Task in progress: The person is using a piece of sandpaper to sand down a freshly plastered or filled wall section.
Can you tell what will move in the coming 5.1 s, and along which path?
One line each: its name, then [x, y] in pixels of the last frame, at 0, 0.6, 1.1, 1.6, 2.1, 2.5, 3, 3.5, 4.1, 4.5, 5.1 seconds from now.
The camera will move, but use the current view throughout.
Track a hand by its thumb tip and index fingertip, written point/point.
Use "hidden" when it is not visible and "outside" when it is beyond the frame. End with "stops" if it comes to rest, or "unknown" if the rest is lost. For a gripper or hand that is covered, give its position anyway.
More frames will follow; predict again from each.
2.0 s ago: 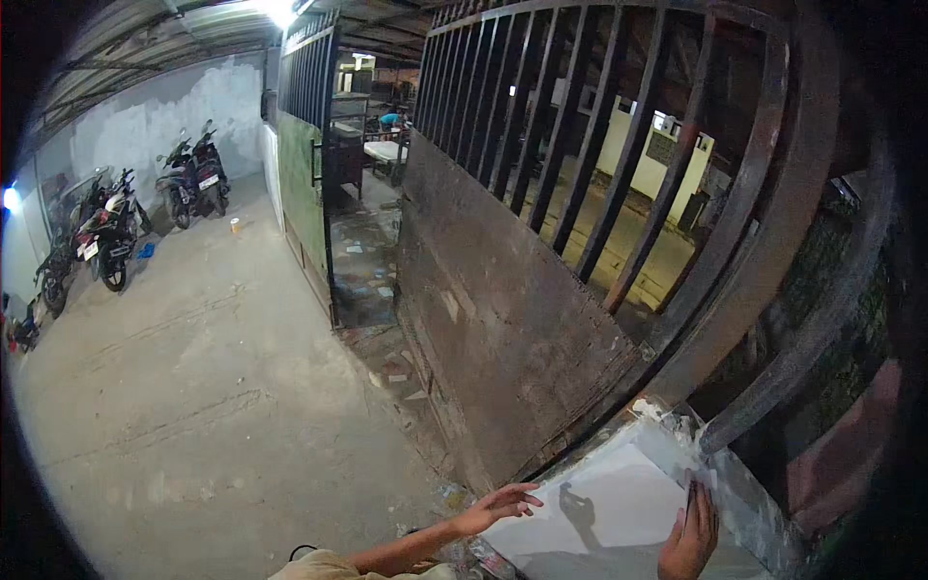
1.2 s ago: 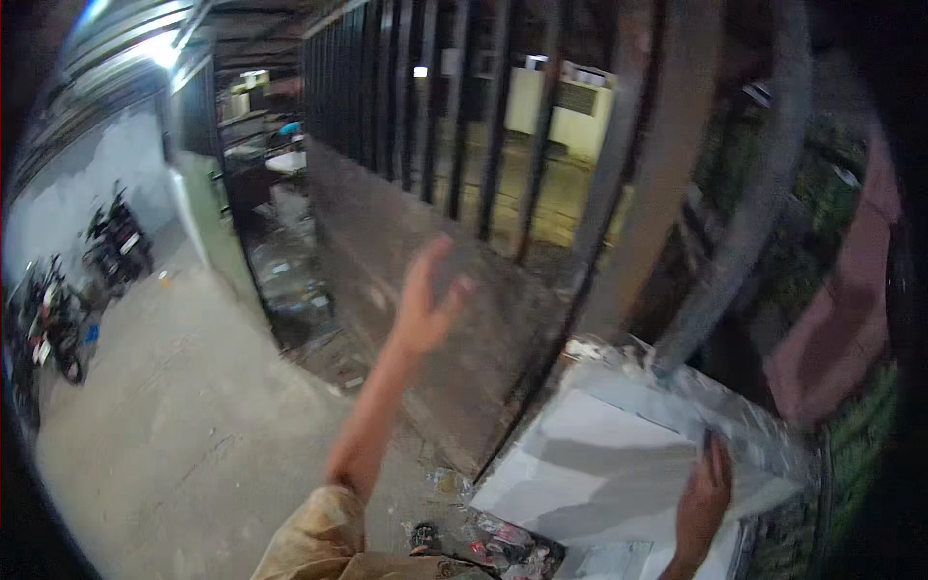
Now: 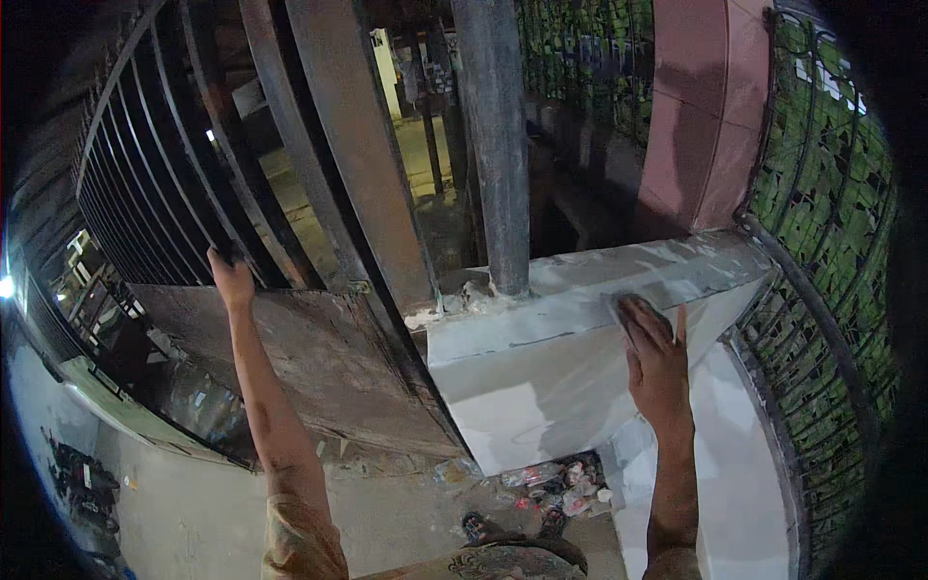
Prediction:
grey piece of sandpaper: [628, 309] [600, 319] [598, 301] [603, 298] [568, 323] [582, 317] [650, 317] [671, 306] [596, 326] [627, 308] [614, 308]
barred metal gate with brown panel: [210, 287] [194, 311] [193, 327] [193, 331] [188, 334] [200, 327] [201, 327] [270, 320] stops
left hand: [233, 253]/[222, 239] [221, 270]/[205, 257] [228, 275]/[221, 272] [223, 286]/[210, 277] [215, 301]/[189, 285] [210, 282]/[198, 269] [203, 280]/[187, 271] [412, 486]/[400, 472] [430, 448]/[429, 440] [430, 293]/[460, 316] [471, 270]/[483, 304]
right hand: [633, 347]/[623, 311] [605, 344]/[593, 315] [604, 330]/[600, 304] [611, 326]/[604, 298] [576, 359]/[555, 330] [579, 372]/[568, 335] [620, 363]/[628, 325] [648, 353]/[653, 319] [604, 360]/[599, 333] [626, 340]/[621, 311] [620, 353]/[609, 325]

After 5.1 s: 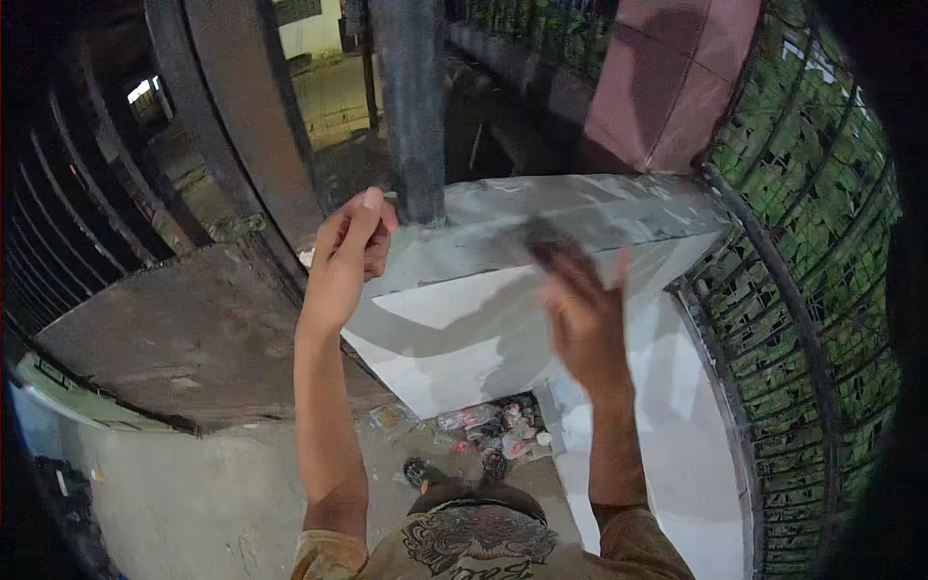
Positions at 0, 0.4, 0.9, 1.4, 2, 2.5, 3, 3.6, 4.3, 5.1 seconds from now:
grey piece of sandpaper: [548, 242] [517, 294] [508, 291] [467, 301] [506, 297] [572, 269] [638, 267] [644, 275] [647, 282] [610, 288]
left hand: [370, 192]/[386, 234] [359, 193]/[377, 226] [354, 195]/[370, 225] [352, 195]/[367, 226] [355, 201]/[369, 230] [342, 203]/[361, 229] [340, 200]/[356, 226] [334, 192]/[354, 213] [329, 195]/[350, 216] [306, 198]/[333, 217]
right hand: [554, 295]/[542, 262] [487, 339]/[500, 306] [485, 320]/[513, 285] [451, 331]/[469, 293] [500, 334]/[526, 296] [519, 293]/[560, 268] [597, 277]/[637, 265] [601, 280]/[636, 267] [615, 290]/[636, 275] [582, 298]/[616, 280]

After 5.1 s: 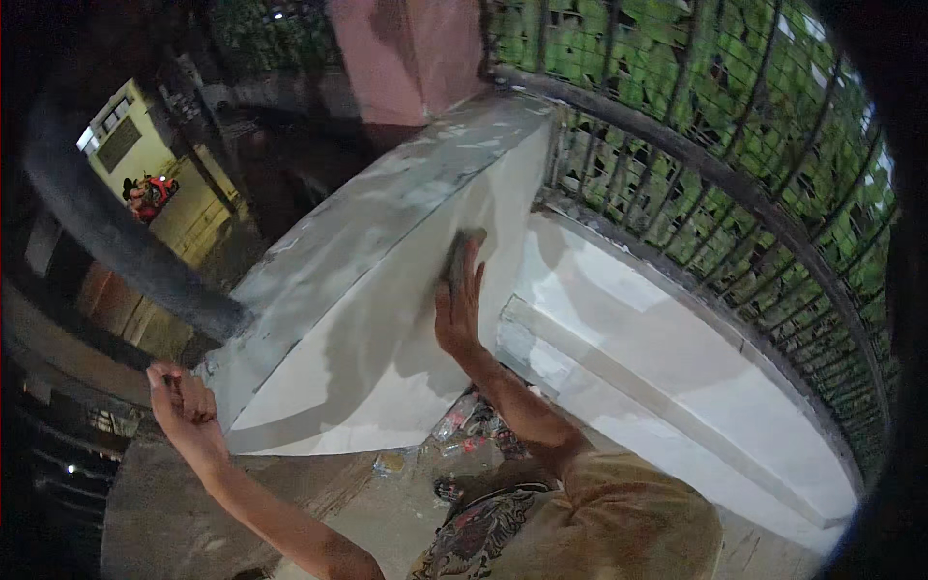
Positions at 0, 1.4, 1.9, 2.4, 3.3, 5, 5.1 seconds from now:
grey piece of sandpaper: [464, 252] [500, 170] [493, 179] [516, 156] [321, 338] [456, 181] [372, 255]
right hand: [441, 279]/[466, 240] [472, 204]/[498, 167] [462, 215]/[487, 170] [490, 198]/[506, 158] [357, 375]/[335, 328] [462, 208]/[456, 183] [396, 303]/[369, 275]

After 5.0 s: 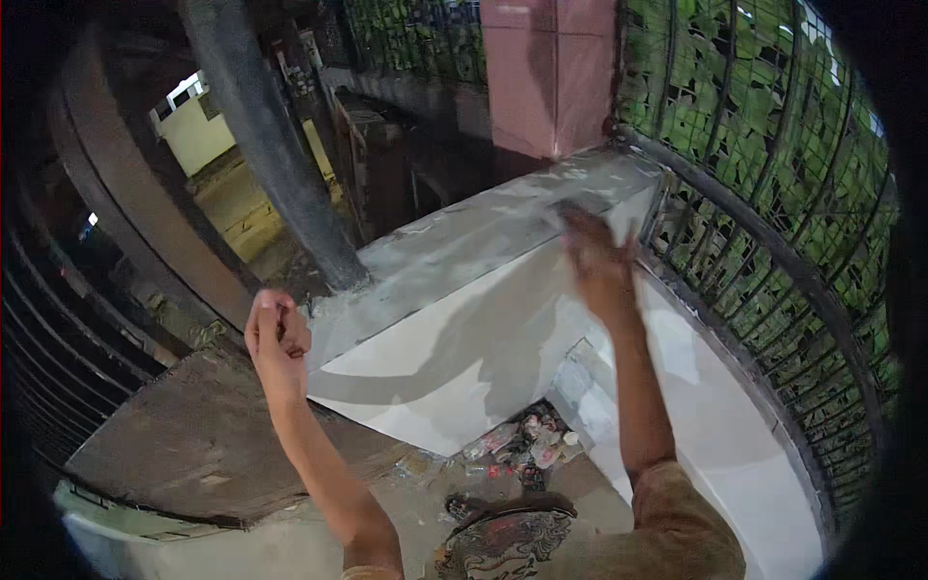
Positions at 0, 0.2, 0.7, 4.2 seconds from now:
grey piece of sandpaper: [574, 215] [496, 256] [495, 292] [494, 508]
left hand: [261, 294]/[287, 305] [257, 299]/[279, 310] [227, 305]/[246, 308] [336, 284]/[343, 266]
right hand: [575, 239]/[574, 217] [506, 303]/[489, 273] [494, 337]/[486, 305] [494, 520]/[496, 509]

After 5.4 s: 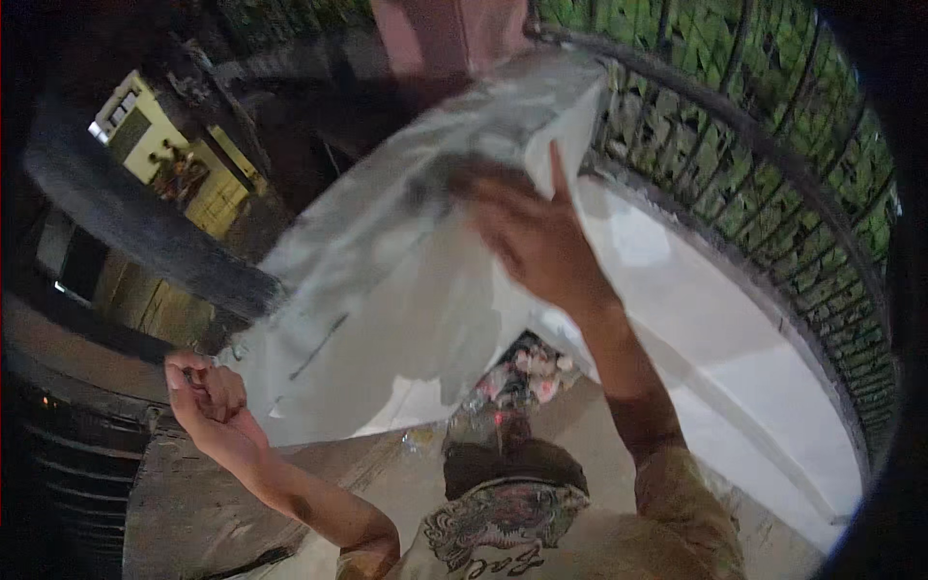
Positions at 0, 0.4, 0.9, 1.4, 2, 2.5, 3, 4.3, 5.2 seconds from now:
grey piece of sandpaper: [452, 183] [445, 199] [512, 164] [443, 232] [508, 171] [444, 216] [408, 225] [443, 214] [409, 226]
left hand: [170, 372]/[198, 366] [160, 373]/[186, 363] [163, 371]/[188, 355] [156, 371]/[183, 360] [157, 371]/[185, 355] [160, 380]/[188, 365] [180, 378]/[213, 366] [242, 348]/[260, 344] [178, 331]/[207, 333]
right hand: [479, 238]/[461, 207] [453, 258]/[438, 228] [498, 220]/[485, 185] [472, 280]/[454, 246] [491, 227]/[484, 195] [474, 260]/[461, 229] [442, 273]/[430, 244] [479, 245]/[456, 217] [405, 271]/[414, 247]

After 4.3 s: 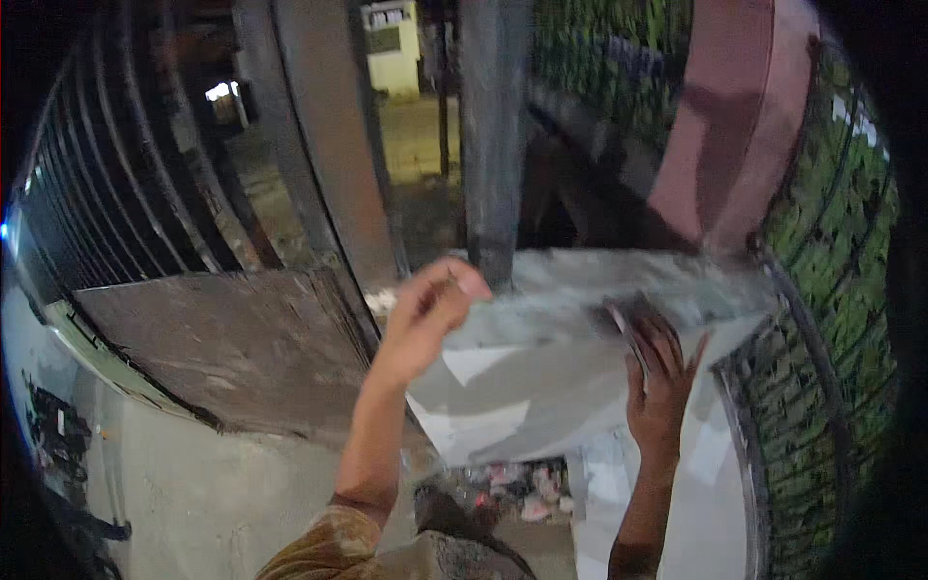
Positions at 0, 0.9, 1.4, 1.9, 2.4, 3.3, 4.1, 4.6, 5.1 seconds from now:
grey piece of sandpaper: [632, 318] [610, 308] [597, 303] [631, 299] [652, 301] [651, 306] [595, 319] [540, 322] [574, 333]
left hand: [469, 286]/[478, 296] [430, 232]/[443, 253] [443, 243]/[454, 258] [439, 241]/[448, 268] [461, 247]/[461, 269] [487, 278]/[476, 289] [479, 281]/[469, 293] [471, 277]/[461, 289] [480, 281]/[469, 292]
right hand: [638, 353]/[637, 325] [598, 333]/[608, 323] [597, 341]/[604, 316] [628, 330]/[631, 304] [638, 325]/[640, 298] [634, 333]/[640, 305] [585, 356]/[585, 325] [550, 366]/[550, 332] [573, 369]/[576, 334]

